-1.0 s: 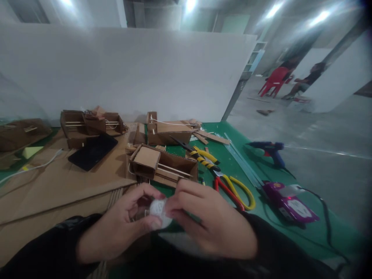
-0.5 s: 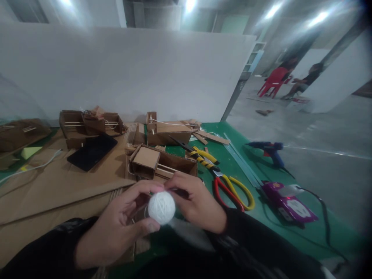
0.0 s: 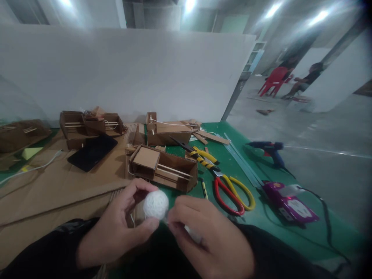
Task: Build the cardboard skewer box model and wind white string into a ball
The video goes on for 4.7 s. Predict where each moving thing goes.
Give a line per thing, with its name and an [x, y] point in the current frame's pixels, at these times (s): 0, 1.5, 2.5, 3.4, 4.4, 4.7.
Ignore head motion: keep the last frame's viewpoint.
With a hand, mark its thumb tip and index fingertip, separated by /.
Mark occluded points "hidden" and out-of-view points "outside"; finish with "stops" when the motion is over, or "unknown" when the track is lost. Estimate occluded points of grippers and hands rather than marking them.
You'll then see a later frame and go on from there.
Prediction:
white string ball: [156, 206] [161, 213] [159, 204] [154, 200] [153, 217] [144, 187]
tapered white string spool: hidden [183, 237] hidden hidden [187, 244] [159, 227]
left hand: [156, 214]/[153, 191] [160, 222]/[162, 200] [158, 212]/[158, 191] [156, 208]/[155, 185] [152, 239]/[157, 194] [147, 192]/[145, 175]
right hand: [176, 229]/[172, 237] [175, 215]/[172, 225] [175, 225]/[176, 236] [161, 216]/[162, 224] [179, 186]/[179, 193] [176, 244]/[182, 253]

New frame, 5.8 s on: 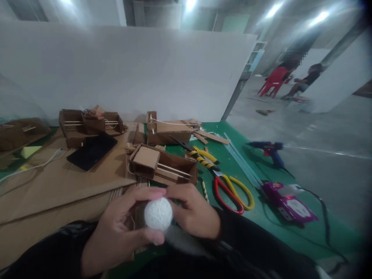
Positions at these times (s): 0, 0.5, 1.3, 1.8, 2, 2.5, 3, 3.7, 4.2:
white string ball: [158, 215] [153, 205] [159, 215] [155, 203] [157, 213] [160, 212] [156, 206] [165, 218] [161, 209]
tapered white string spool: [187, 244] [180, 245] [164, 246] [164, 246] [164, 246] [164, 246] [164, 246] [191, 244] [193, 242]
left hand: [162, 232]/[157, 196] [157, 219]/[149, 199] [159, 232]/[158, 199] [159, 213]/[151, 192] [161, 229]/[160, 201] [159, 225]/[156, 198] [156, 219]/[153, 193] [163, 231]/[165, 208] [157, 221]/[155, 197]
right hand: [162, 201]/[161, 212] [162, 238]/[164, 253] [163, 189]/[161, 198] [175, 227]/[176, 241] [173, 223]/[174, 241] [165, 191]/[164, 194] [161, 216]/[162, 223] [168, 205]/[162, 210] [164, 192]/[162, 199]

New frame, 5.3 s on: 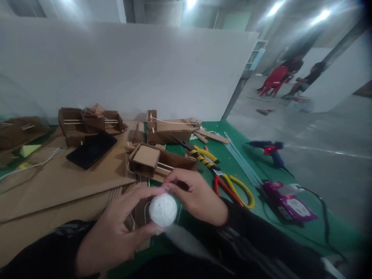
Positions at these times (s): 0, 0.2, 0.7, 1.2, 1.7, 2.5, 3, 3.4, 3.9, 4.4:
white string ball: [163, 209] [162, 203] [158, 200] [166, 216] [159, 201] [166, 219] [160, 209] [161, 202] [163, 213] [159, 202]
tapered white string spool: [189, 243] [185, 240] [174, 228] [181, 242] [185, 235] [167, 242] stops
left hand: [157, 221]/[160, 193] [157, 212]/[161, 187] [159, 209]/[161, 186] [162, 230]/[159, 193] [157, 209]/[163, 185] [165, 227]/[164, 200] [160, 223]/[166, 191] [161, 208]/[160, 188] [162, 223]/[164, 199] [159, 211]/[164, 188]
right hand: [162, 184]/[164, 190] [162, 189]/[163, 195] [181, 225]/[182, 233] [161, 199]/[162, 203] [170, 196]/[167, 203] [170, 212]/[165, 217] [167, 196]/[165, 202] [177, 233]/[180, 239] [167, 203]/[163, 205] [165, 199]/[164, 207]

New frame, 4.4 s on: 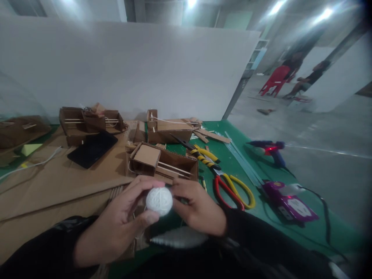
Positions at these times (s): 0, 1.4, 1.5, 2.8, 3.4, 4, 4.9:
white string ball: [159, 201] [157, 197] [159, 201] [156, 194] [164, 214] [158, 197] [162, 206]
tapered white string spool: [179, 238] [187, 226] [191, 230] hidden [179, 240] [185, 240] [181, 241]
left hand: [159, 210]/[164, 186] [159, 206]/[161, 183] [160, 207]/[159, 184] [156, 200]/[156, 179] [164, 224]/[166, 201] [159, 204]/[161, 181] [160, 218]/[161, 191]
right hand: [166, 198]/[164, 206] [173, 218]/[173, 226] [175, 222]/[175, 232] [163, 211]/[161, 216] [171, 204]/[167, 212] [169, 210]/[167, 219] [164, 184]/[164, 188]

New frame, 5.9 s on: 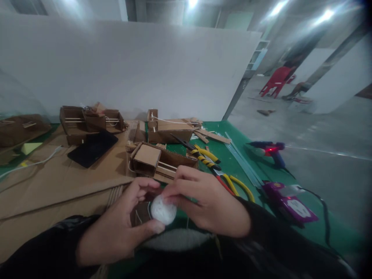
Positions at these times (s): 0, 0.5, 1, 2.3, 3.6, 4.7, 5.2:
white string ball: [164, 210] [160, 202] [159, 201] [161, 203] [158, 203] [156, 198] [162, 210]
left hand: [162, 219]/[160, 190] [157, 211]/[158, 189] [158, 209]/[166, 189] [160, 212]/[164, 188] [162, 217]/[157, 192] [158, 209]/[158, 185] [161, 227]/[158, 191]
right hand: [168, 197]/[163, 202] [160, 195]/[160, 200] [182, 220]/[182, 232] [176, 215]/[176, 227] [172, 228]/[171, 243] [170, 232]/[168, 249] [166, 185]/[165, 191]

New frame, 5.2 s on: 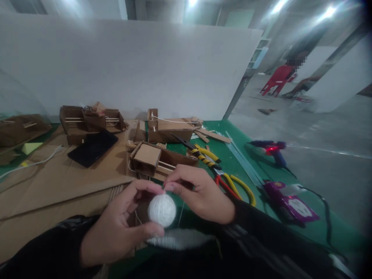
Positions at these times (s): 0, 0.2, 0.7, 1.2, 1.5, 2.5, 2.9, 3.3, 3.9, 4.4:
white string ball: [162, 210] [160, 208] [161, 203] [165, 215] [158, 201] [165, 213] [159, 197] [162, 203] [163, 207] [160, 202]
left hand: [161, 227]/[158, 191] [160, 221]/[161, 192] [160, 211]/[157, 191] [160, 229]/[160, 199] [156, 212]/[160, 185] [160, 227]/[161, 201] [155, 209]/[156, 186] [159, 215]/[167, 194] [158, 220]/[162, 200] [155, 208]/[150, 186]
right hand: [166, 185]/[166, 190] [164, 190]/[162, 196] [178, 223]/[177, 234] [165, 186]/[165, 189] [163, 201]/[164, 210] [167, 190]/[167, 194] [165, 201]/[163, 208] [175, 218]/[176, 230] [165, 188]/[164, 193] [160, 217]/[155, 224]

